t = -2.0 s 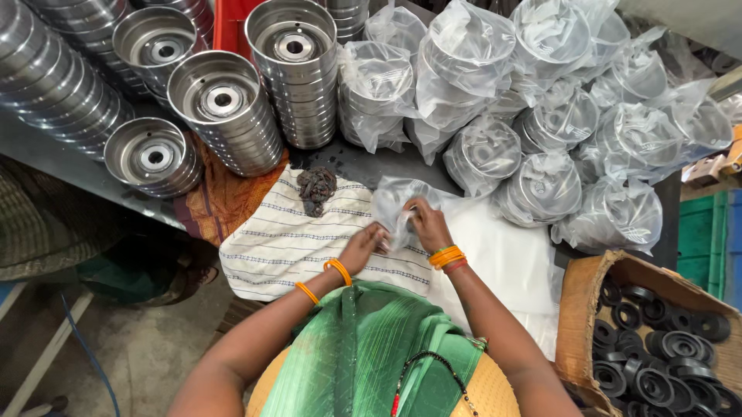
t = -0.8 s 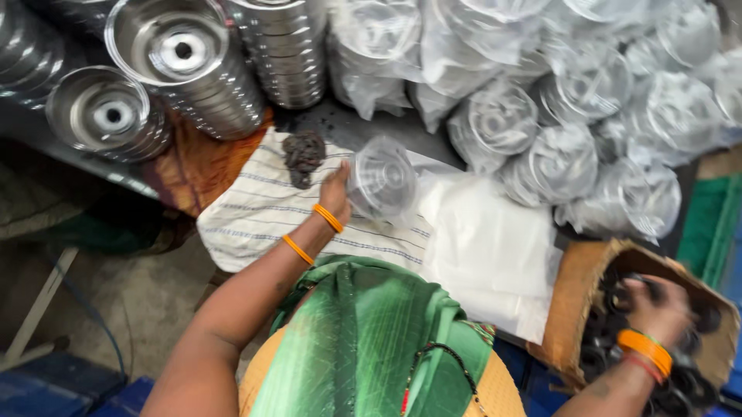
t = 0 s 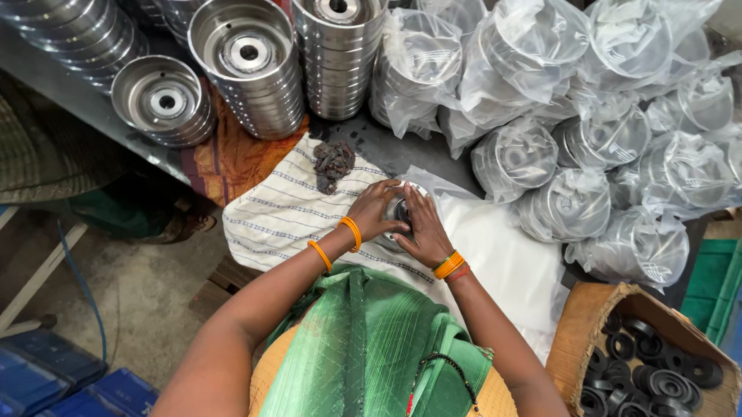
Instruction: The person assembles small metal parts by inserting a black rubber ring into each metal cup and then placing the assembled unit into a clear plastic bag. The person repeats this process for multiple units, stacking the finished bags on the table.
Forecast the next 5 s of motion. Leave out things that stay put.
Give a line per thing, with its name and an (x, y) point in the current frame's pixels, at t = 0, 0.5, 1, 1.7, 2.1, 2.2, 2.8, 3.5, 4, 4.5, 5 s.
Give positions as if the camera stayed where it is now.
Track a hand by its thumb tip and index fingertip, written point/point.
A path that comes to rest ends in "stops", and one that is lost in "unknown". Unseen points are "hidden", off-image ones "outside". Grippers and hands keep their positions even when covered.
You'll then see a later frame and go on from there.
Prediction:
metal cup in clear plastic bag: (401, 213) (418, 212) (424, 208) (431, 204) (427, 213) (428, 226) (549, 160) (556, 148) stops
clear plastic bag: hidden hidden hidden hidden hidden hidden hidden hidden hidden (509, 284) (524, 227)
black rubber ring: (402, 211) hidden hidden (434, 201) (416, 229) (414, 238) hidden hidden hidden hidden hidden
left hand: (406, 231)/(404, 191) (391, 203)/(386, 184) (426, 241)/(427, 217) (415, 238)/(405, 179) (386, 231)/(402, 188) (392, 232)/(403, 191) (320, 315)/(338, 309) (330, 289)/(333, 300) (358, 237)/(363, 235) (378, 239)/(379, 235) (479, 232)/(480, 222)
right hand: (393, 236)/(408, 187) (380, 201)/(385, 171) (441, 212)/(389, 193) (445, 184)/(452, 176) (430, 217)/(452, 201) (430, 234)/(441, 218) (519, 192)/(531, 168) (496, 390)/(494, 386) (605, 378)/(587, 375) (507, 300)/(508, 298) (477, 254)/(477, 239)

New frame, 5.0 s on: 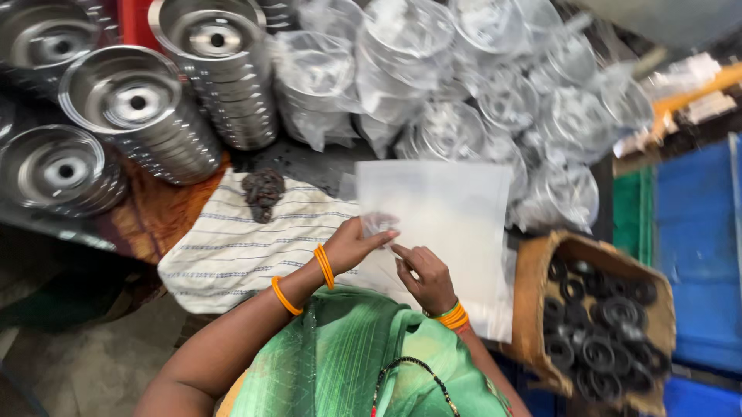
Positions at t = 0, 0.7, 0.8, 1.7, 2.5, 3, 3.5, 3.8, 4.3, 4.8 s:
shiny metal cup: (210, 31) (210, 31) (210, 31) (375, 218) (359, 201) (364, 204) (362, 218) (361, 213) (348, 223) (329, 232)
clear plastic bag: (431, 220) (263, 201) (248, 203) (334, 171) (356, 184) (363, 199) (367, 211) (364, 206) (348, 216) (327, 226)
black rubber ring: hidden hidden hidden hidden hidden hidden hidden hidden (584, 264) (341, 227)
left hand: (392, 236)/(394, 226) (240, 203)/(218, 195) (220, 205)/(199, 193) (371, 180)/(372, 167) (383, 206)/(392, 193) (330, 218)/(336, 229) (344, 261)/(360, 246) (344, 250)/(352, 247) (311, 218)/(324, 216) (331, 243)/(326, 215)
right hand: (397, 258)/(392, 243) (291, 114)/(295, 95) (226, 86)/(215, 40) (392, 225)/(398, 210) (369, 223)/(368, 210) (381, 210)/(377, 202) (372, 253)/(360, 231) (582, 262)/(572, 264) (572, 259)/(586, 259) (342, 217)/(341, 211)

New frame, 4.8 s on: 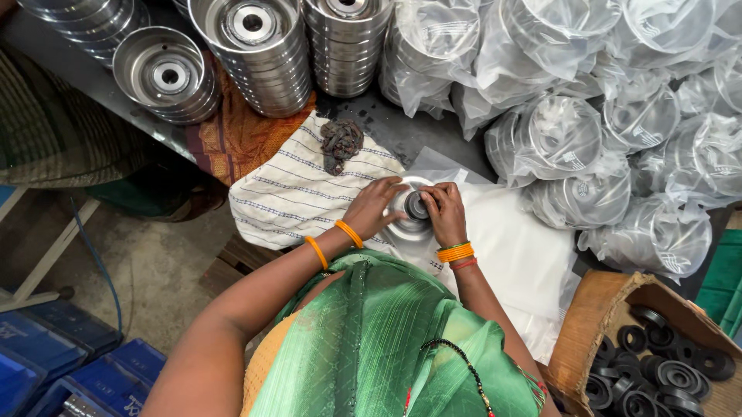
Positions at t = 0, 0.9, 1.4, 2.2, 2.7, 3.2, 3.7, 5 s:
shiny metal cup: (409, 210) hidden hidden (426, 238) (650, 192) (630, 183) stops
shiny metal cup: (347, 5) (347, 5) (347, 5) (347, 5) (347, 5) (347, 5) (347, 5) (370, 17)
clear plastic bag: (413, 205) hidden hidden (428, 234) (651, 189) (630, 183) stops
clear plastic bag: hidden hidden hidden hidden hidden (515, 249) (495, 234) (321, 168)
black rubber ring: (417, 205) hidden hidden (418, 259) hidden hidden hidden hidden
left hand: (402, 218)/(406, 188) (459, 227)/(457, 209) (450, 214)/(444, 206) (385, 241)/(403, 208) (392, 229)/(396, 194) (395, 226)/(396, 199) (428, 213)/(430, 205) (298, 185)/(307, 165)
right hand: (422, 195)/(422, 188) (406, 201)/(388, 196) (396, 203)/(384, 197) (428, 246)/(449, 230) (602, 210)/(646, 203) (496, 255)/(520, 245) (523, 243)/(526, 242) (370, 57)/(385, 27)

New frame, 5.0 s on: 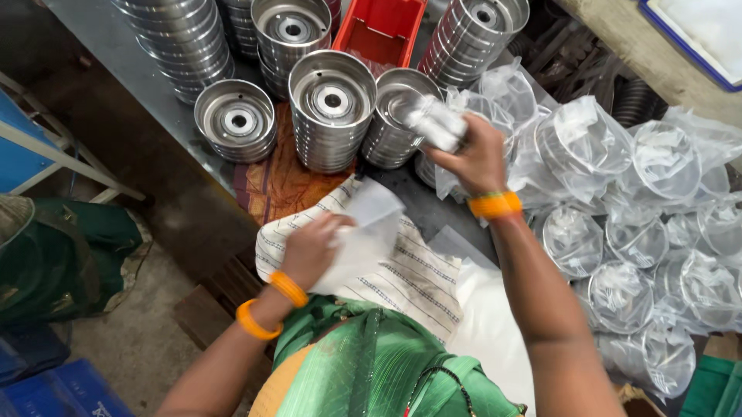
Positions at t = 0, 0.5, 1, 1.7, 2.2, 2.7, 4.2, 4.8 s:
shiny metal cup: (435, 123) (463, 293) (444, 265) (454, 266) (468, 269) (454, 278) (431, 264) (433, 266)
clear plastic bag: (362, 232) (428, 248) (434, 250) (452, 253) (471, 266) (457, 275) (438, 259) (443, 259)
left hand: (337, 242)/(350, 226) (460, 254)/(468, 244) (471, 281)/(488, 274) (474, 335)/(483, 326) (427, 230)/(429, 242) (416, 312)/(439, 297) (419, 274)/(422, 239) (418, 278)/(418, 251)
right hand: (429, 152)/(445, 133) (481, 306)/(489, 296) (463, 293)/(456, 280) (481, 294)/(470, 294) (502, 285)/(497, 281) (433, 290)/(432, 264) (430, 275)/(433, 255) (413, 240)/(418, 219)

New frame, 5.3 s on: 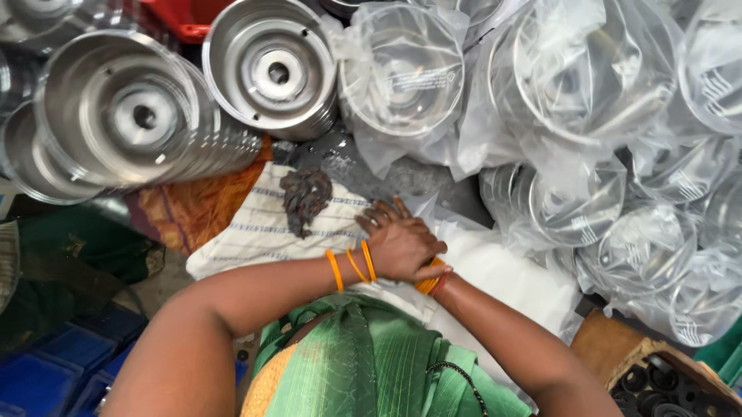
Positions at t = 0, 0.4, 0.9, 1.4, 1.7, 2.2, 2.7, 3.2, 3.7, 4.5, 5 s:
shiny metal cup: (382, 278) (388, 273) (394, 266) (396, 343) (718, 307) outside outside stops
shiny metal cup: (274, 66) (274, 66) (274, 66) (274, 66) (274, 66) (274, 66) (274, 66) (274, 66) (274, 66) (404, 285) (402, 250)
clear plastic bag: (390, 271) (393, 268) (395, 264) (400, 338) (726, 304) outside outside stops
clear plastic bag: hidden hidden hidden hidden hidden hidden (509, 302) (440, 294) (316, 242) (290, 231) (360, 228)
black rubber ring: hidden hidden (408, 238) (391, 307) (661, 247) hidden hidden hidden hidden hidden hidden
left hand: (436, 246)/(435, 225) (445, 243)/(438, 226) (377, 279)/(355, 214) (368, 274)/(370, 231) (371, 267)/(367, 226) (375, 268)/(374, 231) (375, 266)/(377, 235) (407, 313)/(404, 292) (261, 243)/(244, 233) (312, 239)/(312, 216) (427, 303)/(445, 285)
right hand: (363, 263)/(354, 217) (405, 238)/(388, 195) (430, 219)/(444, 200) (406, 306)/(426, 280) (703, 281)/outside (672, 208)/(721, 200) (489, 314)/(492, 315) (415, 316)/(420, 311) (399, 213)/(402, 197) (447, 328)/(464, 272) (426, 290)/(423, 263)

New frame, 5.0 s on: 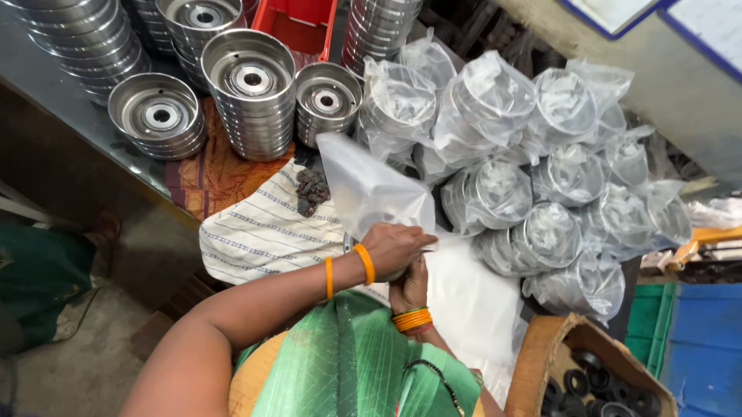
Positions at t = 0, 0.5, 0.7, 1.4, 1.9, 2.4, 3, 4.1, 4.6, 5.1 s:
shiny metal cup: (397, 222) (388, 223) (402, 226) (402, 206) (389, 221) (393, 214) (388, 228) (375, 233) hidden hidden
clear plastic bag: (376, 191) (368, 196) (389, 204) (402, 201) (387, 218) (394, 211) (391, 225) (389, 219) (406, 205) hidden
left hand: (418, 244)/(430, 232) (424, 238)/(448, 224) (405, 241)/(424, 222) (360, 200)/(364, 208) (371, 267)/(394, 254) (392, 246)/(393, 242) (360, 212)/(360, 208) (374, 238)/(371, 218) (415, 231)/(418, 223) (414, 235)/(413, 224)
right hand: (413, 253)/(408, 241) (418, 244)/(409, 231) (427, 245)/(422, 239) (433, 222)/(435, 218) (399, 244)/(383, 229) (585, 347)/(595, 347) (604, 343)/(617, 341) (370, 211)/(370, 195) (366, 227)/(359, 208) (355, 245)/(348, 217)

